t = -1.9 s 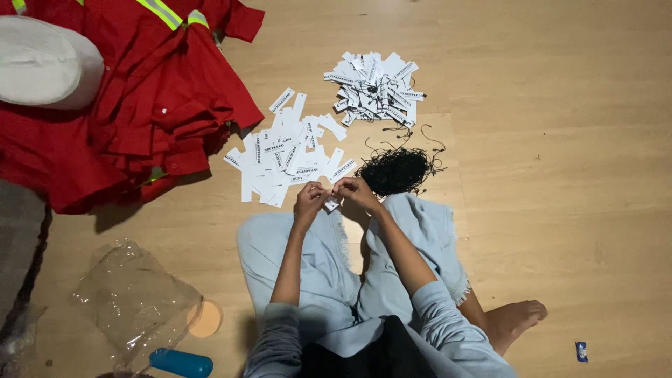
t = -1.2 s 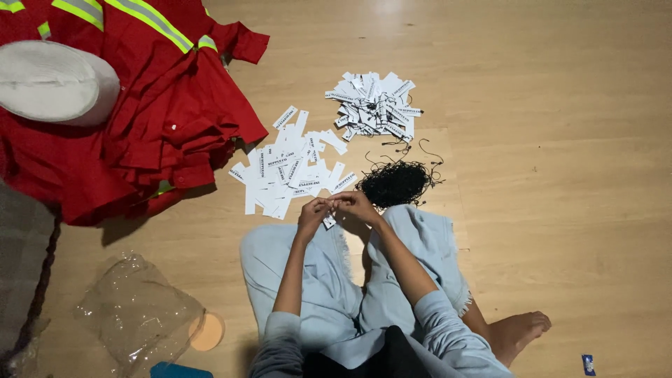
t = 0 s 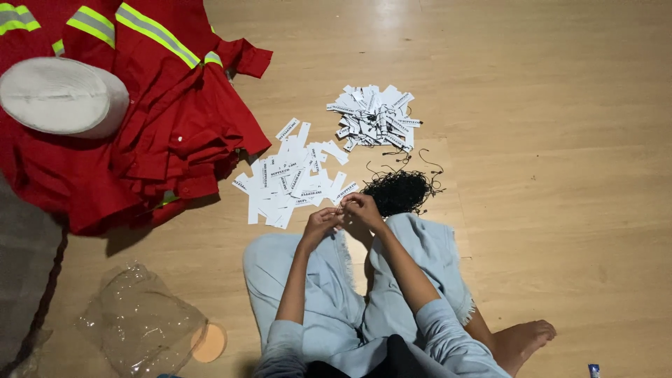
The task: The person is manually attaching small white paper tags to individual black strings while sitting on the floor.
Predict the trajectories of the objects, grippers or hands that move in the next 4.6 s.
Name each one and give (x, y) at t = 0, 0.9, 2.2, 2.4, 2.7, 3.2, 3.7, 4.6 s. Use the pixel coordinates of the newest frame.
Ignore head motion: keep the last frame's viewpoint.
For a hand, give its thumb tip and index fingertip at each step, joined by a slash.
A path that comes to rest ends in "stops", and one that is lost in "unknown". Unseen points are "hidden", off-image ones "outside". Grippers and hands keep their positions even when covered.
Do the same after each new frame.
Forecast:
white paper tag: (340, 225) (372, 121) hidden hidden hidden hidden hidden hidden
black string: (342, 212) (378, 116) hidden hidden hidden hidden hidden hidden
black string: hidden hidden hidden (364, 191) (345, 212) (339, 218) (340, 206) (351, 201)
left hand: (342, 217)/(340, 211) (345, 220)/(342, 215) (340, 218)/(336, 213) (340, 218)/(338, 210) (341, 219)/(340, 210) (343, 218)/(342, 218) (315, 207)/(317, 205) (321, 209)/(319, 206)
right hand: (343, 205)/(341, 200) (376, 116)/(377, 114) (381, 193)/(376, 185) (363, 204)/(358, 194) (346, 217)/(345, 209) (342, 219)/(340, 214) (359, 212)/(359, 209) (381, 192)/(381, 182)

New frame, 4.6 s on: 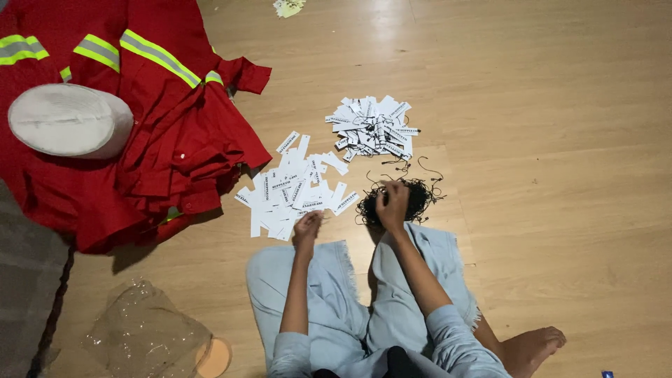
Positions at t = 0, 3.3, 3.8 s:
left hand: (320, 214)/(319, 211) (366, 334)/(308, 363) (341, 214)/(341, 198)
right hand: (379, 195)/(378, 185) (347, 208)/(344, 198) (342, 208)/(340, 196)

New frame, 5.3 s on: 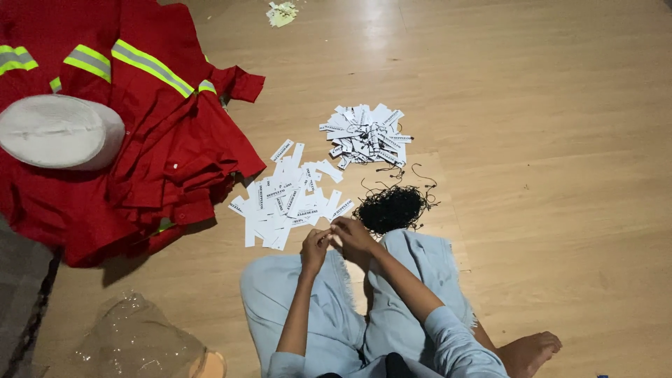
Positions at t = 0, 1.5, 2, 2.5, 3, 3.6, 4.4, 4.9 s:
white paper tag: hidden hidden hidden hidden (288, 213) (313, 229) (315, 233) (327, 244)
left hand: (330, 236)/(331, 228) (304, 222)/(298, 216) (309, 219)/(300, 216) (304, 219)/(290, 212) (289, 216)/(291, 211) (312, 223)/(308, 220) (311, 219)/(306, 219) (331, 227)/(328, 228)

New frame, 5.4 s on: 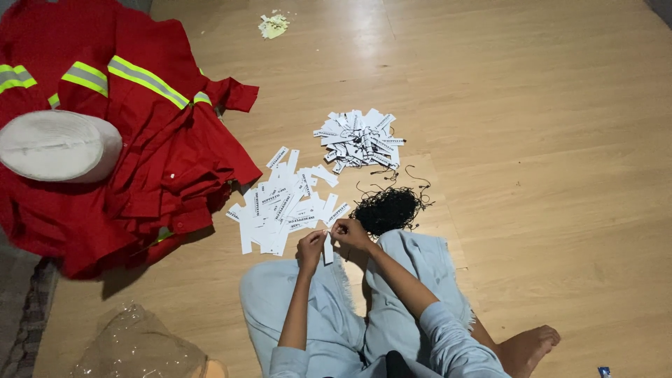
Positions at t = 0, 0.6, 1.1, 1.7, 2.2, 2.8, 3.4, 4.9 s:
black string: (331, 231) (330, 230) (328, 232) (325, 216) (324, 222) (331, 222) (327, 226) (328, 231)
white paper tag: (329, 249) (329, 246) (326, 243) (296, 229) (315, 238) (323, 236) (322, 241) (322, 245)
left hand: (327, 230)/(324, 230) (328, 230)/(328, 229) (328, 231)/(327, 230) (287, 224)/(288, 224) (307, 225)/(307, 225) (323, 228)/(322, 225) stops
right hand: (330, 235)/(331, 233) (331, 234)/(331, 231) (330, 234)/(328, 231) (346, 207)/(346, 204) (337, 215)/(332, 211) (336, 218)/(338, 215) (331, 225)/(329, 222) (330, 229)/(328, 227)

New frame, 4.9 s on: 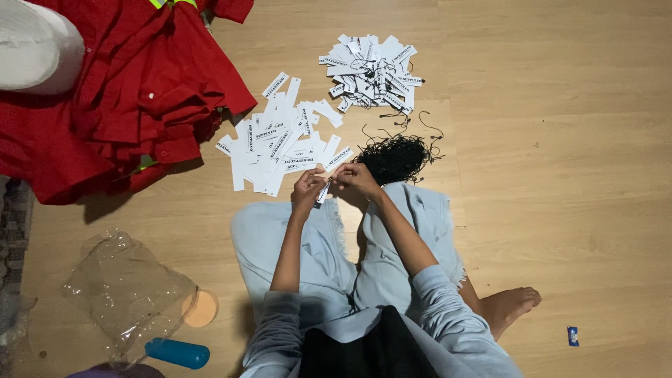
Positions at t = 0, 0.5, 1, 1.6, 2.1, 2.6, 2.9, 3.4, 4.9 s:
black string: (331, 178) (330, 178) (329, 178) (356, 161) hidden hidden hidden hidden hidden
white paper tag: (323, 193) (324, 194) (328, 191) (354, 189) hidden hidden hidden hidden hidden
white paper tag: hidden hidden hidden hidden hidden hidden (253, 153) (259, 162) (312, 192)
black string: hidden hidden hidden hidden hidden hidden hidden (380, 147) (331, 184)
left hand: (327, 181)/(323, 172) (329, 181)/(323, 172) (327, 175)/(316, 170) (277, 172)/(259, 163) (269, 169)/(261, 160) (269, 172)/(261, 160) (266, 173)/(258, 160) (265, 163)/(261, 167) (325, 183)/(323, 181)
right hand: (333, 177)/(332, 174) (333, 179)/(330, 173) (333, 180)/(329, 175) (361, 145)/(358, 146) (372, 100)/(372, 89) (369, 154)/(368, 152) (374, 147)/(373, 146) (382, 142)/(378, 138) (329, 184)/(326, 183)

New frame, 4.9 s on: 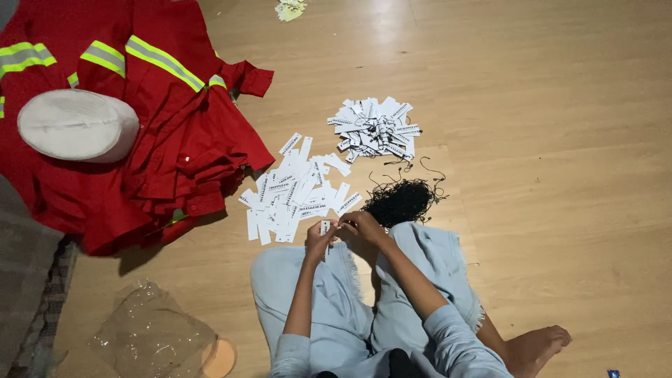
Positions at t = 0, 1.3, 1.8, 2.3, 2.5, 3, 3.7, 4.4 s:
white paper tag: (326, 232) (328, 234) (325, 234) (324, 234) (327, 235) (328, 236) (327, 237) (336, 242)
black string: (342, 224) (339, 225) (353, 214) (357, 216) (356, 227) (339, 225) stops
right hand: (341, 225)/(338, 224) (342, 227)/(338, 226) (365, 200)/(365, 200) (379, 196)/(377, 197) (367, 209)/(367, 208) (337, 224)/(333, 221) (343, 224)/(341, 220) (342, 226)/(343, 223)

